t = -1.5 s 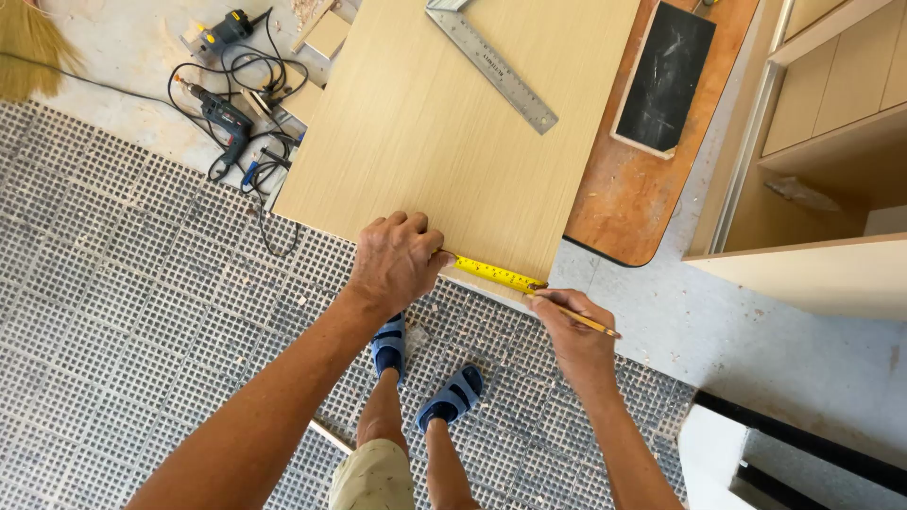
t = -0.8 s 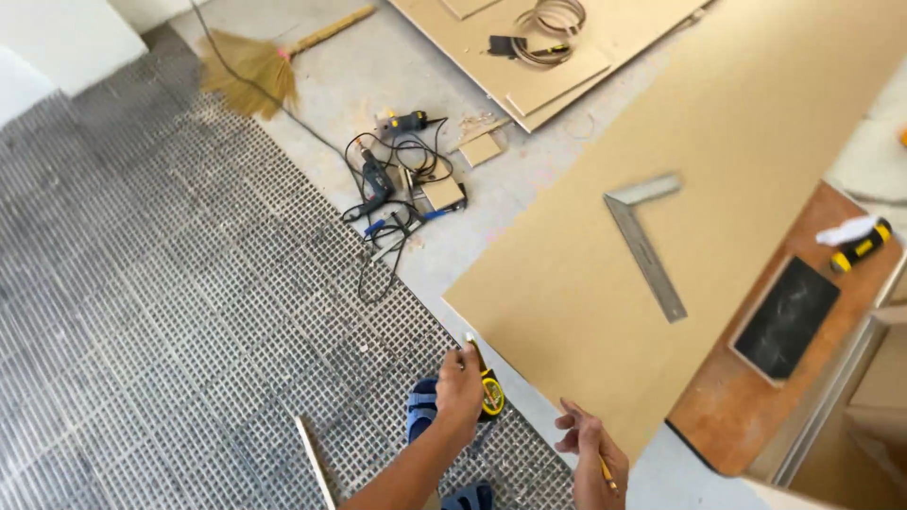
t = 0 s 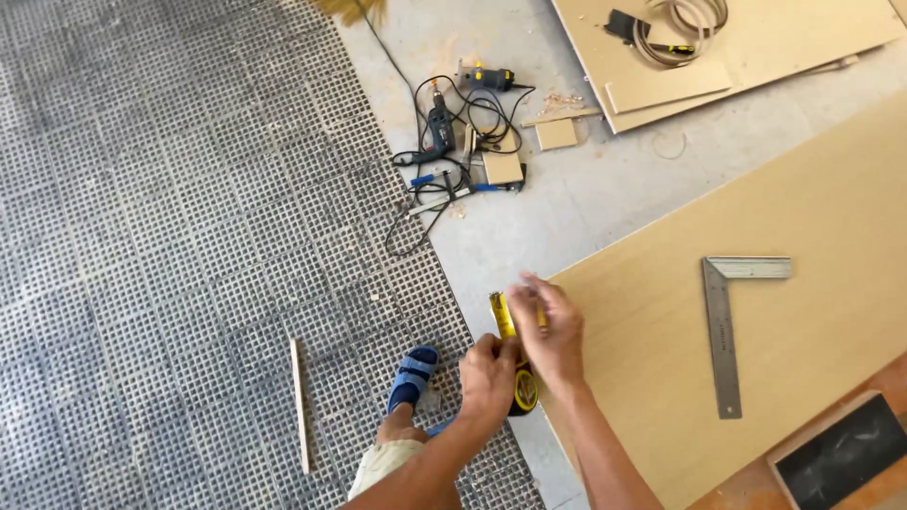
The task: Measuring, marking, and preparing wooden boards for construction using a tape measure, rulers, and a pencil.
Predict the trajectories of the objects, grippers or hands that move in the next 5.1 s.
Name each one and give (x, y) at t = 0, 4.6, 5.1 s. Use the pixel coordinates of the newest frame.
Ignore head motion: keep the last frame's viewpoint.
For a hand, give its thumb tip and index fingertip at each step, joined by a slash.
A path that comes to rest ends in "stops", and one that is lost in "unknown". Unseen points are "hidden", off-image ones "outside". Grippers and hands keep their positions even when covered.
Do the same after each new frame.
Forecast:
yellow pencil: (540, 315) outside hidden
left hand: (512, 339)/(506, 353) outside unknown

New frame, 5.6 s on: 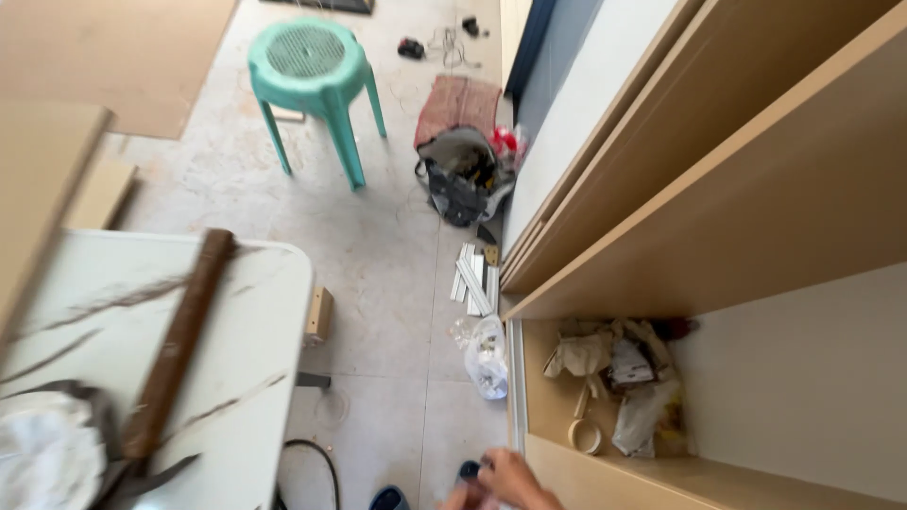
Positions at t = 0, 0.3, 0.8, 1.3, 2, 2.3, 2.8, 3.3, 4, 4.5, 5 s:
white plastic bag of hardware: (486, 357) (486, 357) (497, 339) (510, 350) (505, 364) (469, 384) stops
metal plate with brass roller: hidden hidden hidden hidden hidden (492, 333) (365, 406) outside hidden hidden hidden
clear packet of metal fittings: hidden hidden hidden hidden (517, 335) (524, 338) (418, 405) outside hidden outside hidden
left hand: (490, 467)/(484, 456) (458, 333)/(455, 318) (474, 328)/(483, 323) (469, 328)/(490, 297) (500, 333)/(510, 313) (488, 342)/(494, 332) (380, 438)/(384, 399) outside unknown
right hand: (483, 468)/(486, 461) (474, 375)/(476, 368) (461, 354)/(459, 355) (513, 338)/(501, 317) (516, 340)/(523, 333) (530, 340)/(528, 334) (429, 403)/(405, 397) outside unknown

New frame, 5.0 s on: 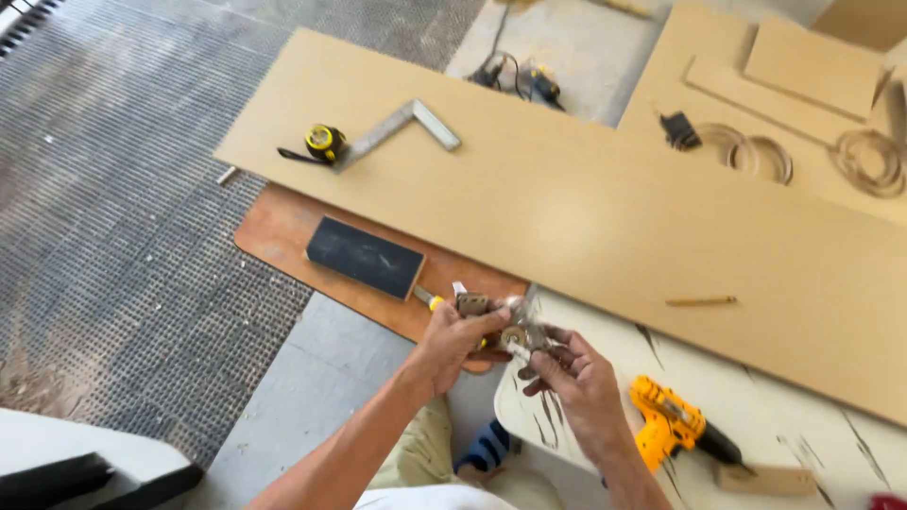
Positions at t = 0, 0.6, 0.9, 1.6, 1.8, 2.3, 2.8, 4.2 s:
metal plate with brass roller: (472, 312) (335, 230) (293, 193) (282, 174) (303, 170) (410, 192) (392, 179) (388, 197)
metal plate with white guide: hidden hidden hidden hidden hidden hidden (393, 179) (385, 245)
clear packet of metal fittings: (520, 333) (393, 256) (347, 224) (333, 216) (346, 222) (425, 262) (455, 283) (410, 236)
left hand: (506, 320)/(510, 319) (353, 227)/(365, 231) (312, 193)/(325, 198) (297, 171)/(313, 185) (314, 192)/(330, 196) (411, 215)/(419, 200) (405, 163)/(414, 183) (384, 201)/(403, 214)
right hand: (531, 365)/(528, 336) (413, 258)/(410, 270) (364, 232)/(360, 235) (330, 235)/(347, 232) (330, 235)/(348, 232) (416, 271)/(416, 269) (445, 285)/(452, 289) (385, 248)/(399, 252)

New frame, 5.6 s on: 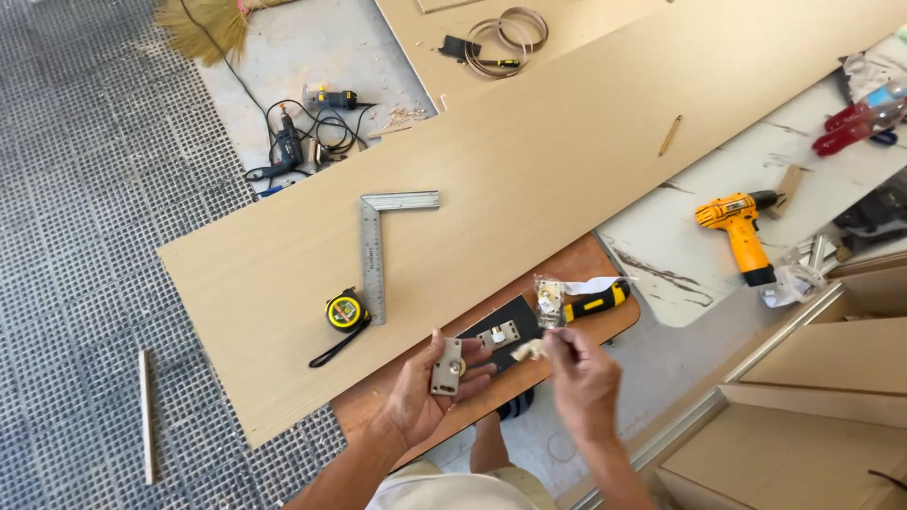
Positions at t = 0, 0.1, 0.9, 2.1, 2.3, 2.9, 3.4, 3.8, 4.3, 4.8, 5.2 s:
metal plate with brass roller: (449, 366) (451, 369) (380, 428) (275, 418) (220, 450) outside (196, 444) (259, 394) (248, 402) (258, 402) (249, 405)
scrap of masking tape: (527, 348) (549, 365) (636, 425) hidden hidden hidden hidden hidden hidden hidden hidden
left hand: (434, 328)/(479, 345) (426, 328)/(482, 347) (387, 447)/(388, 403) (239, 447)/(252, 430) (205, 444)/(212, 446) outside (181, 423)/(197, 424) (261, 398)/(260, 377) (248, 396)/(243, 372) (237, 385)/(242, 376) (229, 395)/(254, 374)
right hand: (540, 344)/(538, 339) (571, 369)/(567, 363) (635, 455)/(637, 444) (289, 435)/(289, 428) (241, 461)/(239, 460) outside (207, 470)/(220, 455) (260, 418)/(276, 405) (230, 430)/(264, 404) (237, 424)/(266, 405) (238, 421)/(267, 403)

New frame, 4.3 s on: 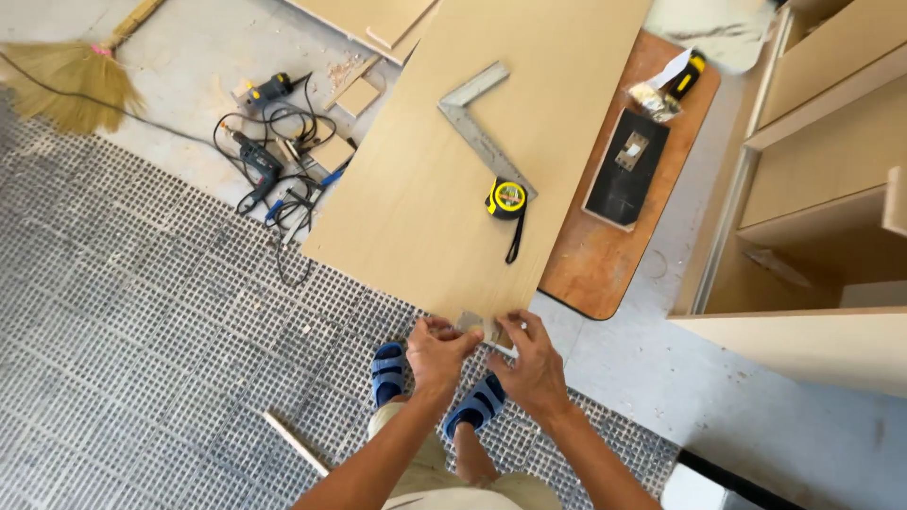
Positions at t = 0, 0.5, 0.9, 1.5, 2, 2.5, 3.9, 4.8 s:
left hand: (477, 329)/(451, 322) (458, 330)/(452, 325) (471, 331)/(480, 301) (473, 332)/(481, 309) (473, 331)/(480, 310) (472, 333)/(483, 310) (471, 327)/(489, 310) (472, 324)/(489, 307)

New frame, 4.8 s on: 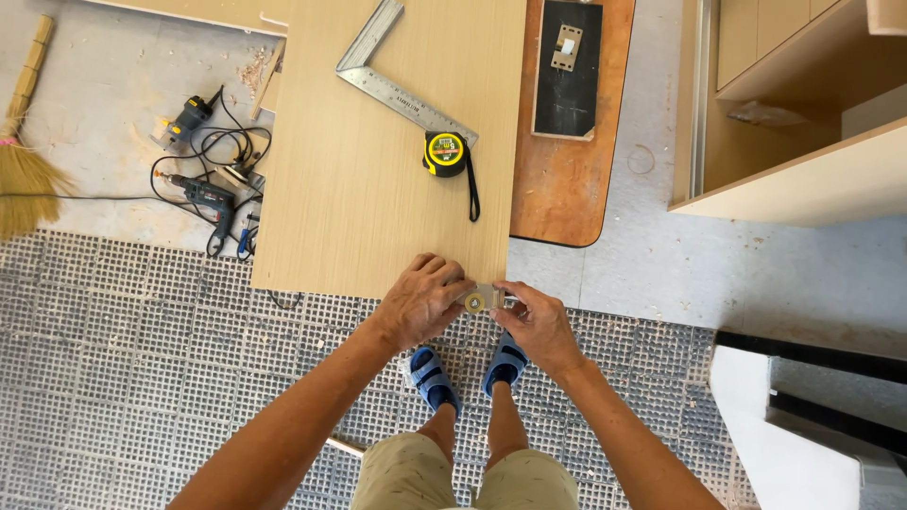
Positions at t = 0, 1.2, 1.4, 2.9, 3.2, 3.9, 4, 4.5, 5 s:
yellow pencil: hidden outside outside outside outside outside (544, 14) (576, 284) (570, 292)
metal try square: (391, 95) (391, 95) (391, 95) hidden hidden (416, 320) (424, 307) (431, 277) (426, 270)
metal plate with brass roller: (480, 299) hidden hidden hidden hidden (455, 174) stops
left hand: (459, 311)/(472, 288) (426, 316)/(426, 310) (426, 311)/(429, 302) unknown
right hand: (490, 317)/(494, 287) (566, 140)/(563, 122) (525, 119)/(518, 111) outside outside outside outside (542, 297)/(545, 270) (534, 292)/(538, 279)

